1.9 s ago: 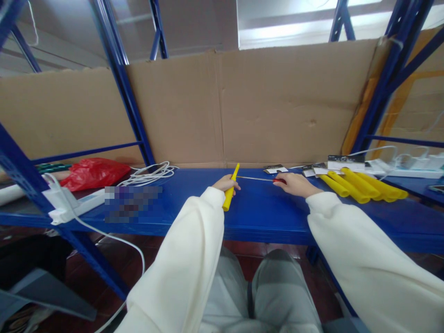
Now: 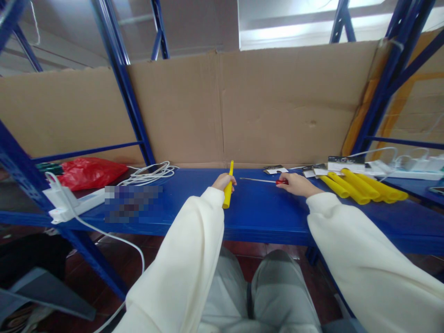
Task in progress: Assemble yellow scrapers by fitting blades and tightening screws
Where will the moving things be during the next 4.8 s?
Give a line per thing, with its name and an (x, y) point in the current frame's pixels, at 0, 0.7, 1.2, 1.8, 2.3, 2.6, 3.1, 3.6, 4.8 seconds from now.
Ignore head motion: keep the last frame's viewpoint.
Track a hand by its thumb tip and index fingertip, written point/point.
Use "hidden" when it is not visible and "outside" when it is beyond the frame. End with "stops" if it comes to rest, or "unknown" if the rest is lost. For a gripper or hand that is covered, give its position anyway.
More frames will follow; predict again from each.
yellow plastic scraper: (229, 186) (229, 185) (231, 188) (233, 189) (235, 188) (239, 184) (246, 180) stops
red-handled screwdriver: (271, 181) (280, 185) (276, 186) stops
left hand: (235, 183)/(235, 179) (232, 183)/(230, 172) (235, 188)/(234, 178) (237, 189)/(238, 177) (238, 190)/(241, 178) (240, 189)/(243, 177) (243, 190)/(251, 177) (244, 190)/(252, 177) (245, 190)/(255, 178)
right hand: (277, 183)/(279, 183) (287, 185)/(288, 186) (280, 179)/(273, 177) (276, 177)/(273, 178) (277, 180)/(274, 183) (258, 174)/(258, 176) (254, 178)/(256, 180) (256, 178)/(257, 181) (256, 178)/(254, 174)

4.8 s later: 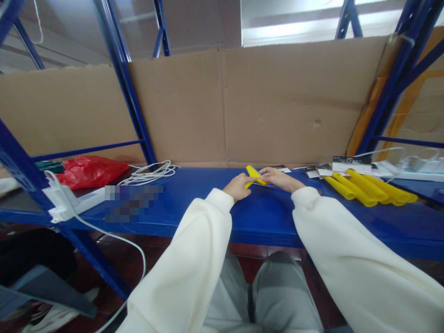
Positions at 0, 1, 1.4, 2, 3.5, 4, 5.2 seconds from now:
yellow plastic scraper: (250, 179) (244, 180) (240, 187) stops
left hand: (247, 190)/(257, 178) (247, 179)/(252, 163) (246, 182)/(240, 167) (250, 186)/(246, 168) (252, 186)/(249, 169) (252, 186)/(249, 169) (252, 181)/(252, 170)
right hand: (259, 178)/(257, 174) (277, 168)/(274, 167) (288, 179)/(284, 174) (287, 178)/(283, 176) (285, 177)/(278, 176) (278, 178)/(276, 179) (253, 167)/(256, 169)

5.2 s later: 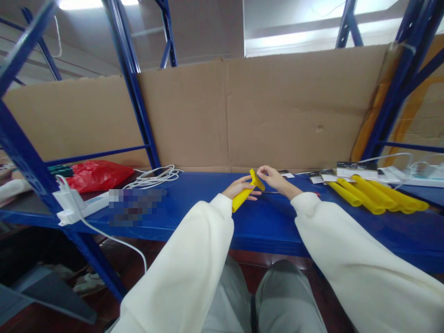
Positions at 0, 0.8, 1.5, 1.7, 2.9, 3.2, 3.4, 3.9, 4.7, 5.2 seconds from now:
yellow plastic scraper: (246, 192) (247, 193) (247, 191) (241, 188) (238, 189) stops
red-handled screwdriver: (281, 192) (281, 192) (281, 192) (281, 192) (278, 180) stops
left hand: (255, 186)/(255, 175) (257, 188)/(258, 176) (256, 185)/(257, 172) (249, 181)/(245, 170) (246, 184)/(240, 173) stops

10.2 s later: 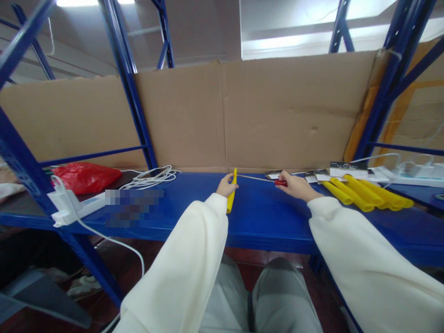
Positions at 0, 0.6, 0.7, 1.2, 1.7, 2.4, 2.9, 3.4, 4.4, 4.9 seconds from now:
red-handled screwdriver: (268, 180) (268, 181) (268, 181) (268, 181) (268, 181) (270, 183) (273, 185) (281, 185) stops
left hand: (238, 187)/(234, 173) (239, 188)/(235, 174) (238, 188)/(234, 174) (238, 188)/(234, 174) (238, 189)/(234, 174) (240, 188)/(235, 174) (241, 188)/(234, 178) (240, 186)/(238, 180) (236, 183)/(237, 177) (237, 184)/(240, 182)
right hand: (277, 185)/(277, 181) (277, 184)/(278, 183) (277, 184)/(278, 185) (276, 185)/(277, 185) (276, 186)/(277, 184) (275, 184)/(276, 188) (279, 186)/(280, 189) (286, 185)/(288, 188) (268, 179)/(269, 178) (277, 178)/(276, 175)

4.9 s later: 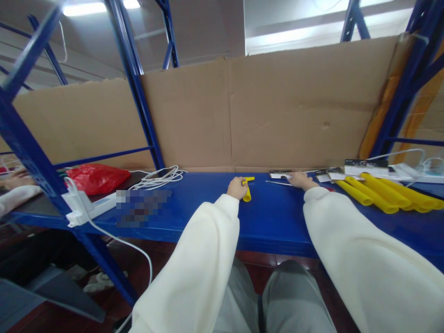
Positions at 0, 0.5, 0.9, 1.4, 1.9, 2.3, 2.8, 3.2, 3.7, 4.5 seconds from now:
yellow plastic scraper: (246, 188) (247, 188) (247, 188) (247, 188) (246, 188) (246, 187) (246, 188) (246, 187) (246, 178) (241, 174)
black and white blade card: (281, 174) (280, 174) (278, 174) (278, 173) (277, 177) (280, 177) (281, 176) (276, 170) (275, 169) (273, 168)
left hand: (245, 183)/(248, 181) (244, 184)/(249, 184) (244, 185)/(248, 183) (243, 185)/(248, 184) (243, 184)/(248, 184) (244, 186)/(248, 184) (244, 184)/(246, 186) (253, 189)/(243, 193) (245, 185)/(238, 181) (243, 174)/(246, 174)

